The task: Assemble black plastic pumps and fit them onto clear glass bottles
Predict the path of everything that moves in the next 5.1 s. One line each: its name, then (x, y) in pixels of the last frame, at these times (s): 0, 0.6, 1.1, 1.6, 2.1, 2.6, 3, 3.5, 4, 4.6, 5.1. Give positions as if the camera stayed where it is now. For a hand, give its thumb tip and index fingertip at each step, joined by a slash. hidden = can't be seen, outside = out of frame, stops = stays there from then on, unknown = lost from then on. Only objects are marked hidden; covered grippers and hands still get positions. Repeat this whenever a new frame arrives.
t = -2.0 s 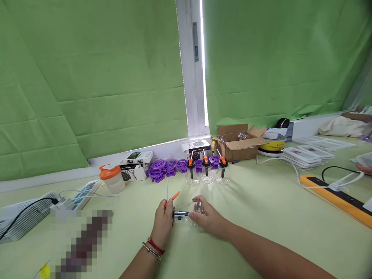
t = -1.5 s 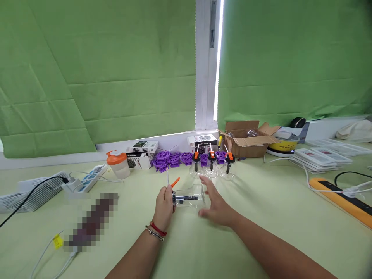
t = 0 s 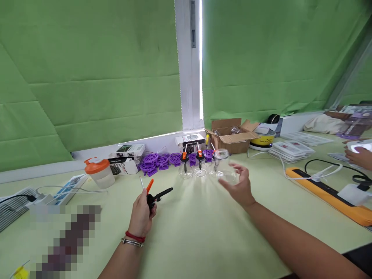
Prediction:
black pump cap with metal spout: (151, 201) (158, 203) (168, 211) (163, 216) (160, 214) (159, 212) (156, 212) (154, 204) (160, 203) (164, 195) (167, 197)
orange pump lever: (149, 186) (159, 190) (177, 203) (175, 208) (170, 204) (169, 204) (167, 202) (161, 191) (164, 191) (164, 188) (166, 191)
black pump tube: (164, 193) (174, 200) (182, 234) (173, 238) (169, 233) (168, 232) (164, 228) (169, 210) (173, 205) (173, 209) (175, 208)
left hand: (148, 188)/(150, 199) (164, 193)/(159, 200) (176, 210)/(178, 205) (171, 212)/(176, 207) (168, 208)/(171, 203) (166, 206)/(169, 203) (162, 202)/(164, 202) (158, 193)/(156, 197) (163, 192)/(158, 192) (183, 220)/(163, 185) (181, 211)/(170, 192)
right hand: (221, 178)/(233, 167) (226, 173)/(241, 166) (184, 183)/(184, 195) (181, 192)/(184, 195) (178, 188)/(181, 193) (177, 189)/(179, 189) (178, 189)/(180, 185) (179, 190)/(178, 191) (176, 204)/(179, 213) (175, 209)/(179, 223) (176, 206)/(172, 210)

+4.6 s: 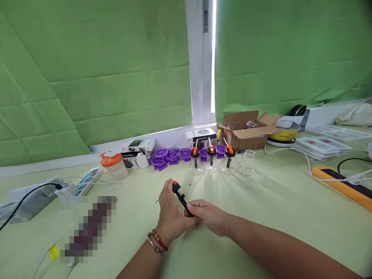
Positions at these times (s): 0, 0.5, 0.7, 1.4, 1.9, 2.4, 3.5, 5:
black pump tube: (185, 205) (186, 204) (186, 203) (185, 202) (186, 201) (186, 201) (187, 201) (189, 197)
left hand: (194, 216)/(174, 180) (192, 207)/(181, 188) (191, 206)/(181, 188) (190, 207)/(182, 190) (193, 206)/(182, 190) (194, 207)/(182, 190) (194, 207)/(182, 189) (187, 202)/(172, 185)
right hand: (187, 205)/(190, 219) (187, 202)/(183, 205) (188, 202)/(183, 199) (191, 206)/(184, 198) (194, 203)/(186, 197) (196, 202)/(187, 199) (196, 202)/(186, 198) (191, 201)/(196, 209)

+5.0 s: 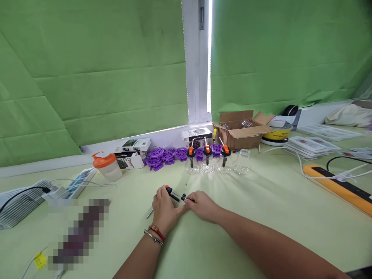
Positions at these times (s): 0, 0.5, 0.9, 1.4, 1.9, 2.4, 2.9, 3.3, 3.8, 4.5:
black pump cap with metal spout: (169, 192) (163, 192) (158, 196) (161, 193) stops
orange pump lever: (167, 188) (163, 193) (160, 198) (157, 204) stops
black pump tube: (184, 198) (198, 187) (202, 184) (201, 186) (200, 187) (200, 188) (199, 196) (201, 195) stops
left hand: (183, 203)/(167, 186) (175, 199)/(161, 185) (176, 197)/(168, 183) (198, 206)/(202, 195) (217, 238)/(215, 207) (204, 227)/(199, 200) (203, 224)/(195, 198) (200, 221)/(192, 195) (187, 210)/(191, 203) (184, 206)/(187, 211)
right hand: (187, 201)/(192, 210) (199, 187)/(199, 189) (202, 181)/(203, 185) (202, 184)/(203, 185) (201, 186)/(202, 189) (202, 189)/(204, 193) (199, 193)/(199, 196) (197, 188)/(195, 188) unknown

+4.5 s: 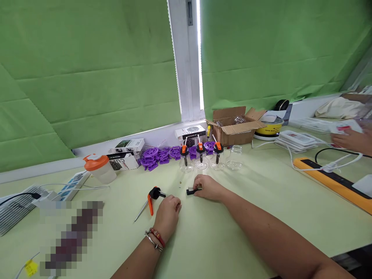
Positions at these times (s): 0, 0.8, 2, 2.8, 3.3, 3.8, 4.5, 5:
black pump cap with metal spout: (155, 193) (155, 193) (162, 194) (174, 210) (161, 210) (144, 197) (151, 192) (175, 166)
orange pump lever: (151, 204) (151, 204) (154, 201) (165, 211) (166, 205) (143, 192) (147, 204) (144, 197)
thin metal rod: hidden hidden hidden hidden hidden (171, 183) (171, 192) (170, 190)
left hand: (178, 204)/(181, 209) (188, 183)/(191, 187) (162, 199)/(163, 195) (169, 217)/(179, 212) (160, 213)/(173, 208) (146, 202)/(153, 189) (159, 198)/(160, 186) (149, 186)/(153, 188)
right hand: (196, 195)/(195, 191) (195, 190)/(194, 186) (192, 184)/(192, 180) (182, 221)/(172, 201) (166, 198)/(169, 197) (175, 181)/(172, 183) (170, 189)/(171, 197) (178, 172)/(180, 177)

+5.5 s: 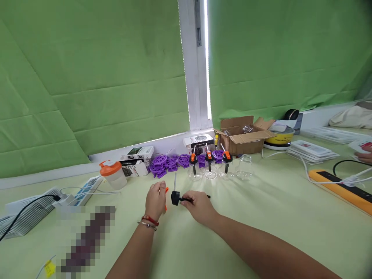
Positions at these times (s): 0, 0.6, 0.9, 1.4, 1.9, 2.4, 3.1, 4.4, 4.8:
black pump cap with metal spout: (176, 198) (142, 203) (141, 202) (135, 206) stops
clear glass bottle: (226, 171) (228, 171) (227, 170) (219, 180) (201, 215) (204, 223) (208, 225) (243, 168) (242, 166)
black pump with orange lever: (227, 158) (228, 158) (227, 158) (212, 165) (179, 215) (181, 221) (170, 217) (174, 212) (175, 210)
left hand: (166, 185)/(169, 189) (144, 195)/(141, 195) (147, 193)/(140, 193) (157, 188)/(151, 181) (181, 208)/(175, 193) (175, 206)/(176, 203) (169, 203)/(167, 195) (173, 199)/(175, 204) (177, 205)/(170, 196)
right hand: (183, 201)/(182, 204) (223, 165)/(233, 155) (222, 168)/(230, 162) (212, 182)/(218, 168) (210, 199)/(201, 207) (214, 215)/(204, 203) (226, 240)/(221, 246) (236, 178)/(248, 165) (190, 213)/(193, 225)

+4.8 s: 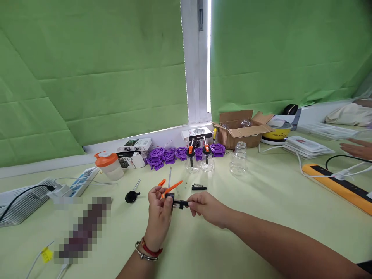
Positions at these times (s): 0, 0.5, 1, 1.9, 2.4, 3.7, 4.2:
black pump with orange lever: (171, 201) (178, 194) (180, 198) stops
left hand: (174, 196)/(166, 187) (194, 224)/(175, 182) (191, 216)/(177, 183) (188, 211)/(179, 191) stops
right hand: (186, 203)/(189, 215) (186, 208)/(187, 220) (185, 208)/(186, 219) (189, 209)/(181, 204) stops

